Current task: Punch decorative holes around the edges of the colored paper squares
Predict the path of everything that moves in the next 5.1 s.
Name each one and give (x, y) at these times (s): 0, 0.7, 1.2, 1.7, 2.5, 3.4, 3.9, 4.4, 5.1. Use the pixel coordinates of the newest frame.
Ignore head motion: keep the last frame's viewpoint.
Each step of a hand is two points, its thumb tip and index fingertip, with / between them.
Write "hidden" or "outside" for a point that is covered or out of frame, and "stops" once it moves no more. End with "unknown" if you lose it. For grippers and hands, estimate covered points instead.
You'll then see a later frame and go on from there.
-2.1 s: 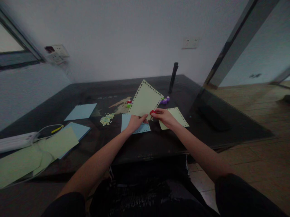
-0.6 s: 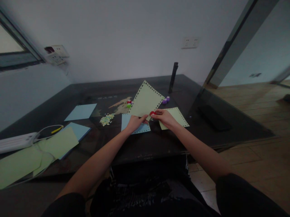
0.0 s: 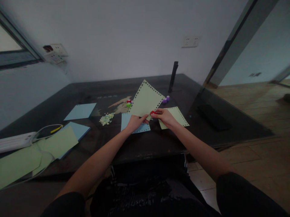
green paper square with punched border: (146, 100) (146, 100) (145, 99) (147, 101) (147, 101) (144, 101) (141, 99) (140, 100) (138, 100)
red craft punch: (153, 113) (154, 113) (153, 112) (154, 113) (152, 113) (153, 111) (154, 111) (157, 108) (160, 104)
right hand: (151, 116)/(153, 114) (151, 115)/(152, 113) (151, 114)/(152, 112) (151, 115)/(152, 113) (151, 115)/(150, 114) (152, 114)/(153, 111) (154, 111)/(153, 109) (158, 104)/(156, 106) (159, 106)/(158, 102)

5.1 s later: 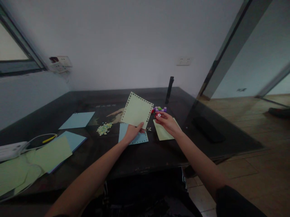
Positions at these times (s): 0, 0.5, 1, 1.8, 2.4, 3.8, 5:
green paper square with punched border: (137, 111) (137, 111) (137, 110) (142, 113) (143, 113) (146, 119) (151, 116)
red craft punch: (159, 116) (170, 109) (166, 110) (168, 112) stops
right hand: (157, 117)/(156, 113) (167, 112)/(168, 110) (162, 112)/(163, 111) (150, 123)/(153, 126) (150, 125)/(151, 126) stops

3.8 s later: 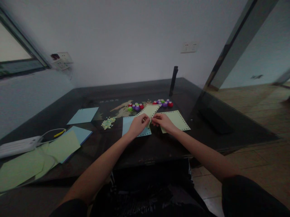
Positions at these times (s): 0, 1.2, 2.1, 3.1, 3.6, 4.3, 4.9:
green paper square with punched border: (149, 112) (154, 109) (162, 108) (158, 110) (150, 105) (154, 108) (174, 118)
left hand: (149, 119)/(149, 121) (150, 118)/(149, 120) (148, 116)/(148, 117) (145, 110)/(150, 113) (143, 111)/(143, 108) (144, 112)/(139, 105) (163, 121)/(163, 120)
right hand: (150, 119)/(152, 121) (150, 118)/(153, 119) (160, 108)/(162, 110) (159, 110)/(160, 112) (163, 106)/(158, 109) (166, 108)/(168, 107) (184, 118)/(183, 115)

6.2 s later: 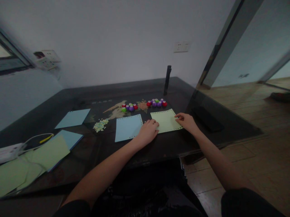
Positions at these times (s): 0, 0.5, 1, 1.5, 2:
left hand: (158, 130)/(159, 127) (158, 130)/(159, 127) (123, 119)/(125, 117) (123, 124)/(122, 118) (124, 124)/(122, 118)
right hand: (177, 120)/(175, 118) (177, 120)/(175, 118) (153, 117)/(152, 116) (138, 120)/(138, 115) (140, 116)/(137, 115)

